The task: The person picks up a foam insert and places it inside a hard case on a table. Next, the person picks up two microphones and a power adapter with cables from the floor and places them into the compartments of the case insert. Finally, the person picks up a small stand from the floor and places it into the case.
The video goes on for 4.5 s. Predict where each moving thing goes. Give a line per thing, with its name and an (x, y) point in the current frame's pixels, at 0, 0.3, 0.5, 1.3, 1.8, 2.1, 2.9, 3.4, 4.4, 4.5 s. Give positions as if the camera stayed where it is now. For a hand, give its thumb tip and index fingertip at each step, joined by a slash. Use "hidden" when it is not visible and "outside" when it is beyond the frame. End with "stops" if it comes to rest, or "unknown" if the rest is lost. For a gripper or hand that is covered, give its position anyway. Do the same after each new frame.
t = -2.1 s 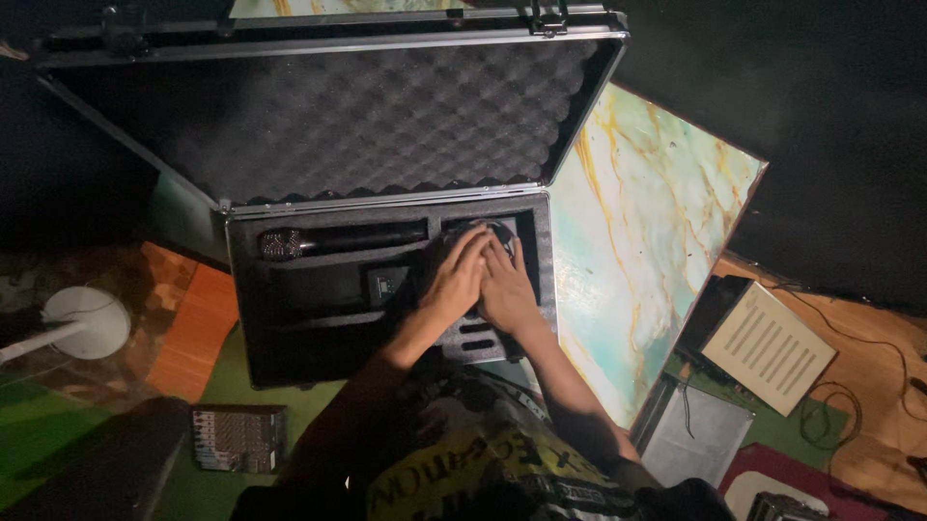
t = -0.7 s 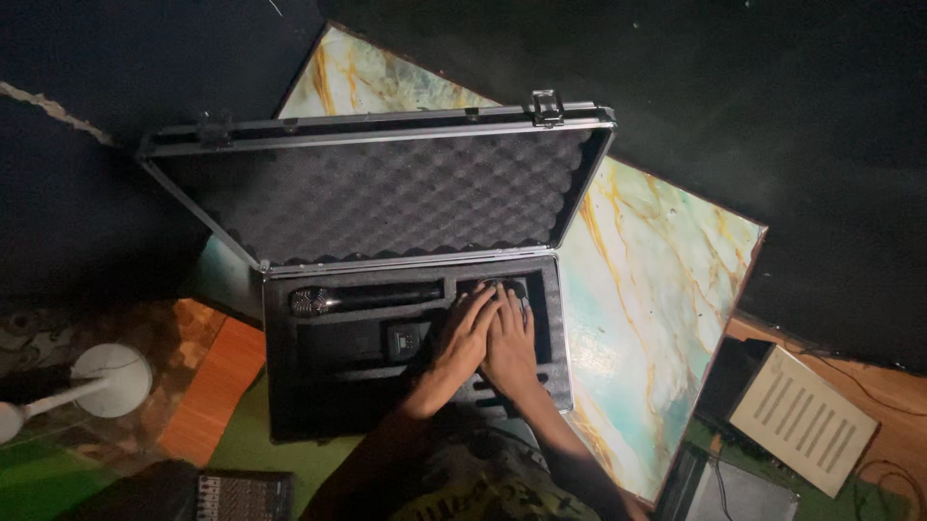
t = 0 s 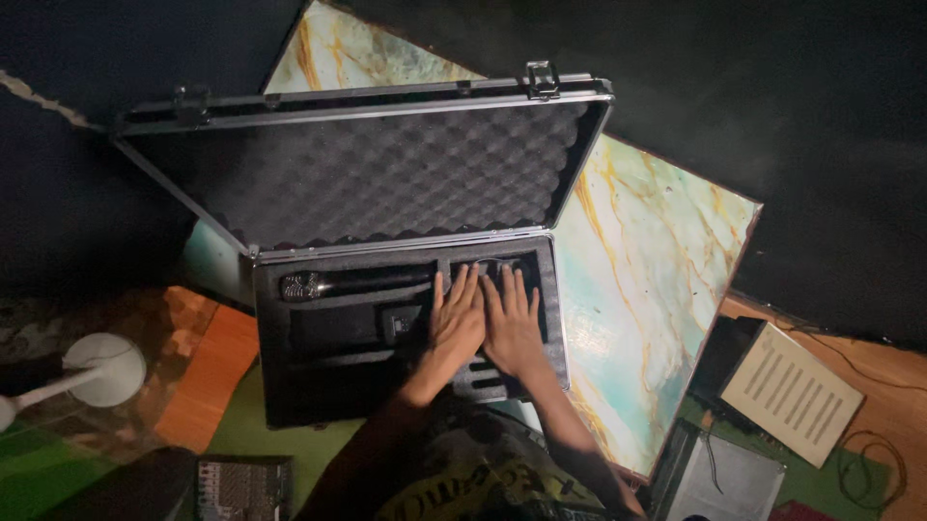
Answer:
left hand: (478, 305)/(477, 276) (478, 298)/(480, 280) (475, 298)/(479, 276) (476, 313)/(473, 286) (504, 298)/(497, 261) (511, 297)/(499, 259) (486, 303)/(484, 277) (453, 327)/(450, 301) (418, 436)/(418, 414) (441, 452)/(442, 430)
right hand: (482, 322)/(489, 275) (487, 310)/(494, 271) (487, 307)/(497, 267) (488, 319)/(513, 278) (501, 311)/(522, 273) (506, 304)/(529, 270) (487, 313)/(498, 276) (454, 340)/(461, 301) (428, 443)/(450, 417) (449, 460)/(473, 437)

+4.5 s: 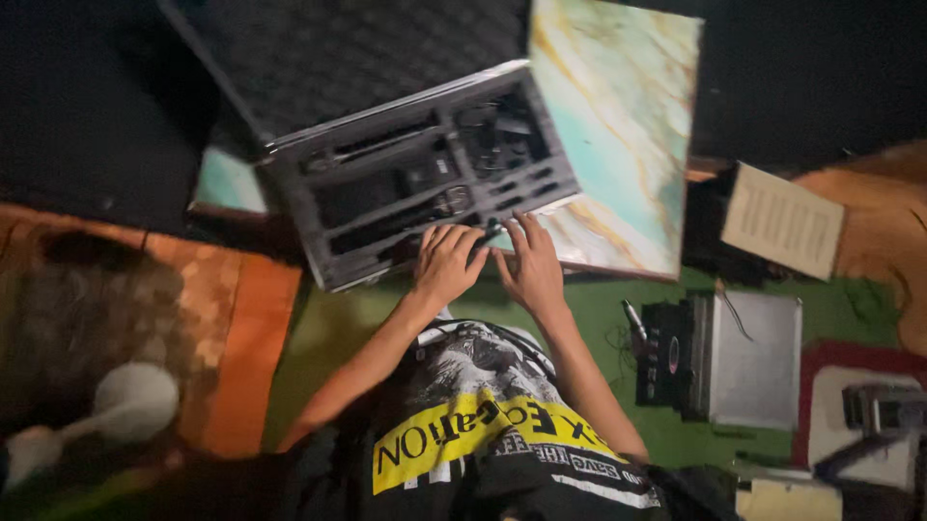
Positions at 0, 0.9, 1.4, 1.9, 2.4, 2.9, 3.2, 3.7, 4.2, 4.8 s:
left hand: (485, 249)/(481, 231) (701, 394)/(714, 380) (756, 418)/(774, 415) (747, 469)/(763, 477) outside outside outside outside outside outside
right hand: (495, 250)/(509, 219) (704, 406)/(734, 406) (761, 427)/(785, 439) (750, 480)/(762, 499) outside outside outside outside outside outside

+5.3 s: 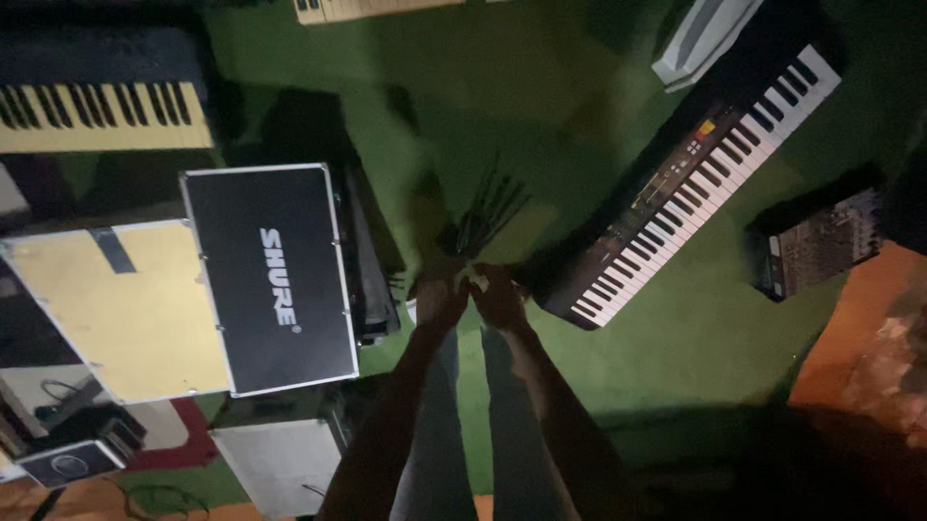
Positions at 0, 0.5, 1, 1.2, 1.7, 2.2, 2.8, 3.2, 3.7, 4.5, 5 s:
thin black antenna rod: hidden hidden hidden hidden hidden hidden (500, 248) (508, 280) (529, 370) outside outside
thin black antenna rod: (485, 213) (485, 213) (485, 213) (485, 213) (486, 218) (476, 229) (470, 245) (480, 273) (481, 412) outside outside
left hand: (468, 281)/(462, 262) (464, 263)/(450, 255) (472, 261)/(464, 241) (473, 249)/(462, 236) (476, 251)/(473, 245) (477, 256)/(474, 252) (474, 265)/(471, 262) (491, 290)/(490, 282) (513, 464)/(517, 444) outside outside
right hand: (469, 281)/(478, 265) (465, 258)/(473, 244) (477, 241)/(491, 226) (483, 237)/(492, 224) (479, 239)/(482, 232) (472, 234)/(471, 241) (477, 257)/(472, 262) (477, 306)/(480, 310) (489, 422)/(504, 425) outside outside

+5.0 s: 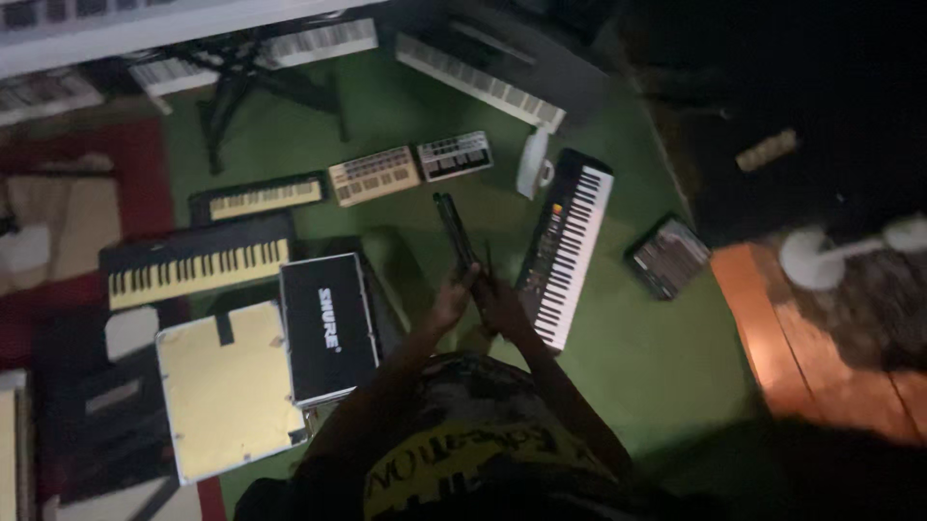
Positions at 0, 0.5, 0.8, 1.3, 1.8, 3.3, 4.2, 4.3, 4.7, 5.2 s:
thin black antenna rod: (488, 263) (591, 310) (637, 336) (689, 372) (677, 404) outside outside outside outside outside
thin black antenna rod: hidden hidden (620, 315) (681, 363) (689, 381) outside hidden hidden hidden outside
thin black antenna rod: hidden hidden (604, 312) (672, 351) (686, 374) outside hidden hidden hidden outside
thin black antenna rod: (456, 243) (557, 287) (603, 305) (684, 345) (706, 367) outside outside outside outside outside
left hand: (471, 277)/(479, 268) (563, 308)/(564, 310) (603, 332)/(604, 341) (667, 367)/(645, 376) (672, 404)/(674, 411) outside outside outside outside outside
right hand: (479, 284)/(477, 284) (590, 332)/(584, 329) (631, 362)/(630, 358) (669, 397)/(670, 392) (643, 413)/(652, 410) outside outside outside outside outside

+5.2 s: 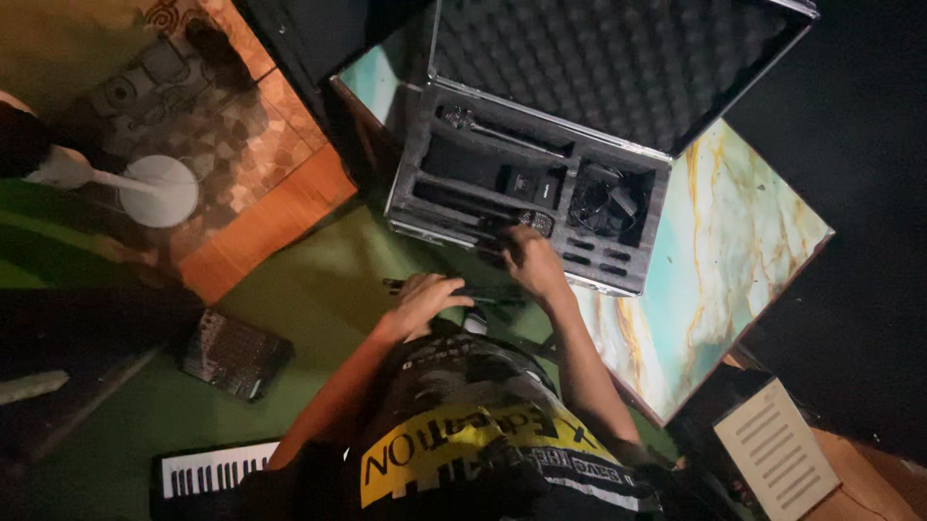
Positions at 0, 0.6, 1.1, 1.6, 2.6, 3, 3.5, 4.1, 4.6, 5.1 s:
thin black antenna rod: (452, 292) (469, 276) hidden hidden (476, 242) (485, 234) (504, 223) (459, 209) (453, 221) (452, 219)
thin black antenna rod: (463, 297) (480, 286) hidden hidden hidden hidden (449, 260) hidden hidden hidden
thin black antenna rod: (442, 291) (448, 270) (452, 257) (452, 250) (442, 247) (438, 248) (431, 261) (446, 254) (446, 252) (450, 247)
left hand: (450, 313)/(463, 288) (477, 296)/(461, 281) (469, 281)/(460, 265) (460, 275)/(449, 263) (472, 257)/(462, 248) (465, 255)/(455, 248) (452, 266)/(440, 264) (478, 271)/(467, 261) (476, 269)/(466, 262) (469, 269)/(463, 262)
right hand: (506, 249)/(507, 232) (510, 253)/(504, 234) (505, 252)/(505, 251) (475, 254)/(470, 233) (490, 254)/(485, 243) (508, 251)/(503, 240) (533, 236)/(534, 223) (491, 222)/(488, 207) (487, 248)/(489, 237) (480, 252)/(477, 233)

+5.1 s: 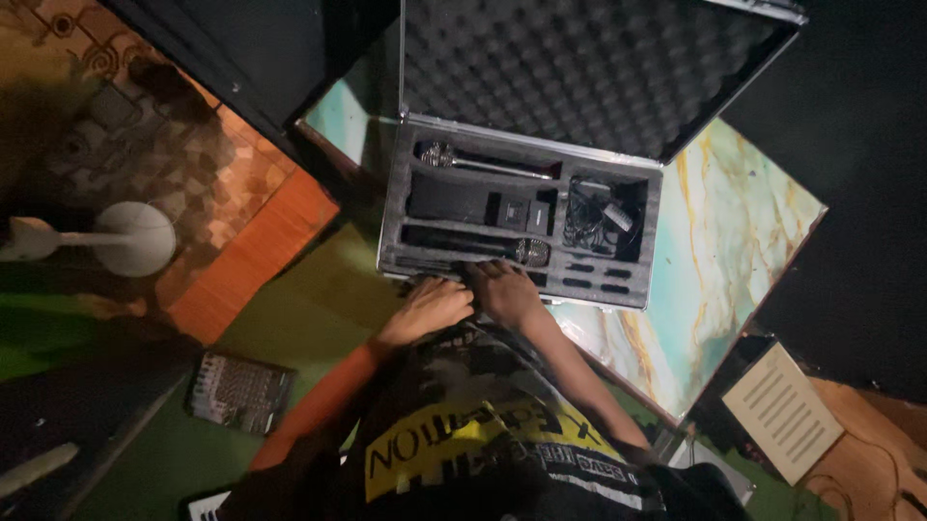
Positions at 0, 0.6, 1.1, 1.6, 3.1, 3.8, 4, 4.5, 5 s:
thin black antenna rod: hidden (473, 298) (477, 284) (473, 269) hidden hidden hidden hidden hidden
thin black antenna rod: (448, 291) (441, 295) (450, 306) (453, 310) (461, 282) (462, 267) stops
left hand: (470, 311)/(463, 303) (469, 308)/(459, 301) (469, 312)/(464, 291) (456, 314)/(449, 310) (465, 290)/(464, 278) (465, 283)/(469, 268) (470, 282)/(472, 271) (464, 287)/(458, 271) (455, 285)/(465, 273)
right hand: (479, 293)/(473, 273) (491, 310)/(496, 301) (501, 292)/(510, 287) (514, 271)/(527, 272) (500, 305)/(494, 284) (498, 291)/(489, 270) (491, 296)/(485, 272) (477, 298)/(480, 278) (471, 302)/(472, 263)

